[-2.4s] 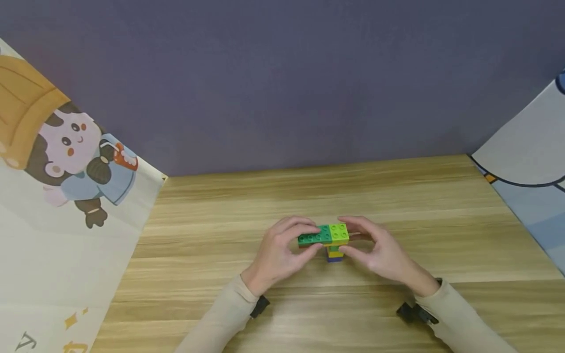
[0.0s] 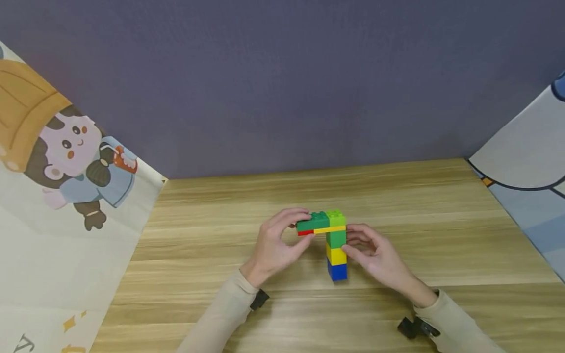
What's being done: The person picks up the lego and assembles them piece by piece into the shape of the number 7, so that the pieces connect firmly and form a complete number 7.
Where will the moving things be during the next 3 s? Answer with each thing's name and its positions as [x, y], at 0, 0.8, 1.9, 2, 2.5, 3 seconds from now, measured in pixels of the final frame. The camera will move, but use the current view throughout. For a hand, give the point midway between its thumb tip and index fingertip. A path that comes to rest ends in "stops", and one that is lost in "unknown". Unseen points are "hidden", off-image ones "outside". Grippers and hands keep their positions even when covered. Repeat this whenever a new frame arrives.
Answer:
multicolored lego number 7 assembly: [335, 237] [331, 232] [328, 222] stops
left hand: [315, 229] [310, 221] [310, 212] stops
right hand: [346, 240] [342, 241] [333, 230] stops

